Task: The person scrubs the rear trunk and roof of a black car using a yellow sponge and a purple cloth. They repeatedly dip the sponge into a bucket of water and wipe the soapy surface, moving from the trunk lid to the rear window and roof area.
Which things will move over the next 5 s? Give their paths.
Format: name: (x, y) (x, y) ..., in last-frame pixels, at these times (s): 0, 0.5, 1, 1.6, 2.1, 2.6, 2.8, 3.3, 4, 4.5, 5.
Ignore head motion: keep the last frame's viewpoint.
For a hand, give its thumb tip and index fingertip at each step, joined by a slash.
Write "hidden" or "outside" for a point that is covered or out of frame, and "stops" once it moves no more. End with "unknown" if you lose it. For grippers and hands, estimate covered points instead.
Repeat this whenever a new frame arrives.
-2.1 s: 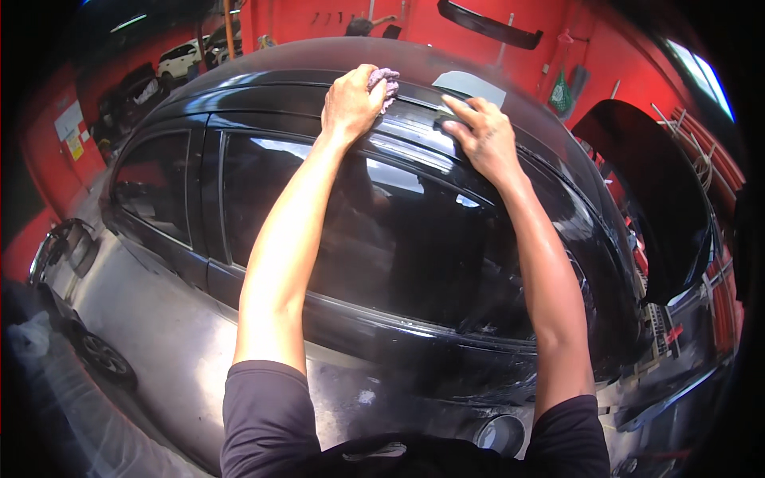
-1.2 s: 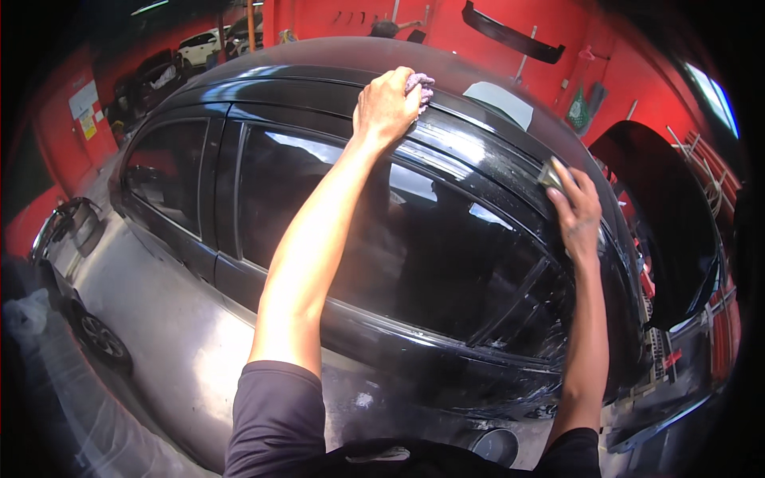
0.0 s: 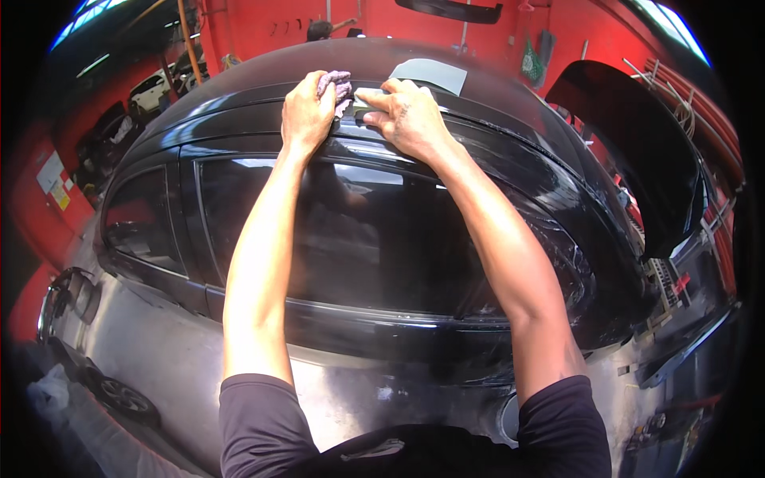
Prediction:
purple cloth: (336, 88) (338, 90) (329, 90) (320, 87) (316, 89) (318, 90) (312, 94) (316, 92) (280, 96) stops
yellow sponge with grey pad: (363, 105) (371, 101) (377, 103) (409, 104) (445, 115) (466, 128) (476, 148) (422, 127) (509, 168) (491, 167) (456, 140)
left hand: (332, 85)/(326, 73) (335, 85)/(331, 76) (327, 86)/(323, 74) (317, 82)/(310, 72) (315, 86)/(308, 75) (314, 86)/(308, 76) (310, 87)/(304, 77) (310, 88)/(306, 76) (276, 93)/(273, 83) stops
right hand: (376, 121)/(368, 95) (374, 114)/(372, 88) (380, 115)/(379, 94) (411, 121)/(407, 103) (441, 136)/(443, 117) (461, 149)/(463, 125) (473, 170)/(474, 141) (421, 147)/(418, 122) (498, 177)/(501, 149) (485, 184)/(491, 159) (455, 163)/(453, 138)

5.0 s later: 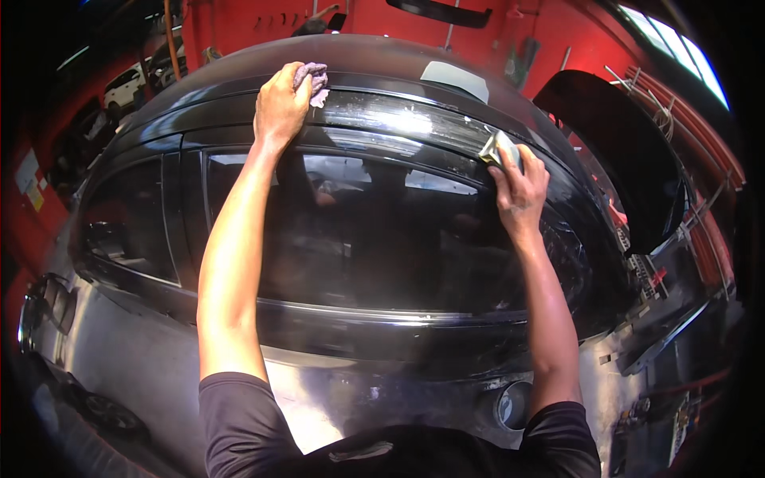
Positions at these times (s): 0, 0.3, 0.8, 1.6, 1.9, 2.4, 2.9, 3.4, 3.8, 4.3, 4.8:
yellow sponge with grey pad: (498, 149) (373, 103) (364, 108) (565, 192) (378, 106) (351, 95) (373, 99) (349, 92) (406, 102) (404, 104) (426, 108)
right hand: (494, 171)/(498, 147) (367, 123)/(367, 94) (359, 129)/(356, 101) (557, 206)/(568, 187) (378, 131)/(372, 104) (357, 110)/(351, 85) (377, 111)/(373, 85) (355, 108)/(351, 84) (410, 114)/(406, 85) (408, 116)/(402, 91) (431, 119)/(425, 92)

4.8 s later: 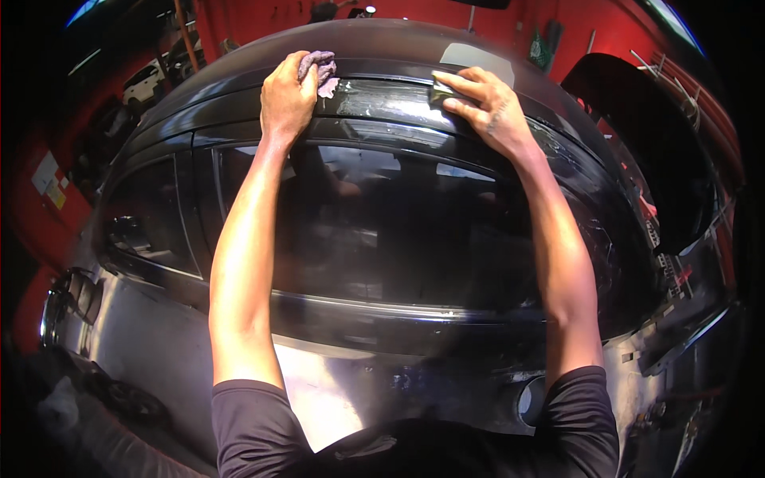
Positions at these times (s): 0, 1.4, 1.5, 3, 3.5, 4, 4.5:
purple cloth: (319, 71) (294, 72) (293, 72) (292, 71) (304, 73) (322, 72) (318, 71)
yellow sponge with grey pad: (441, 92) (590, 157) (574, 141) (551, 126) (436, 97) (394, 94) (383, 95)
left hand: (312, 67)/(307, 54) (288, 67)/(282, 56) (289, 66)/(282, 56) (284, 67)/(279, 57) (300, 68)/(292, 57) (314, 70)/(307, 58) (316, 68)/(309, 56)
right hand: (446, 104)/(439, 75) (569, 151)/(568, 126) (558, 145)/(557, 120) (554, 140)/(549, 115) (456, 115)/(450, 88) (414, 115)/(402, 87) (397, 121)/(386, 92)

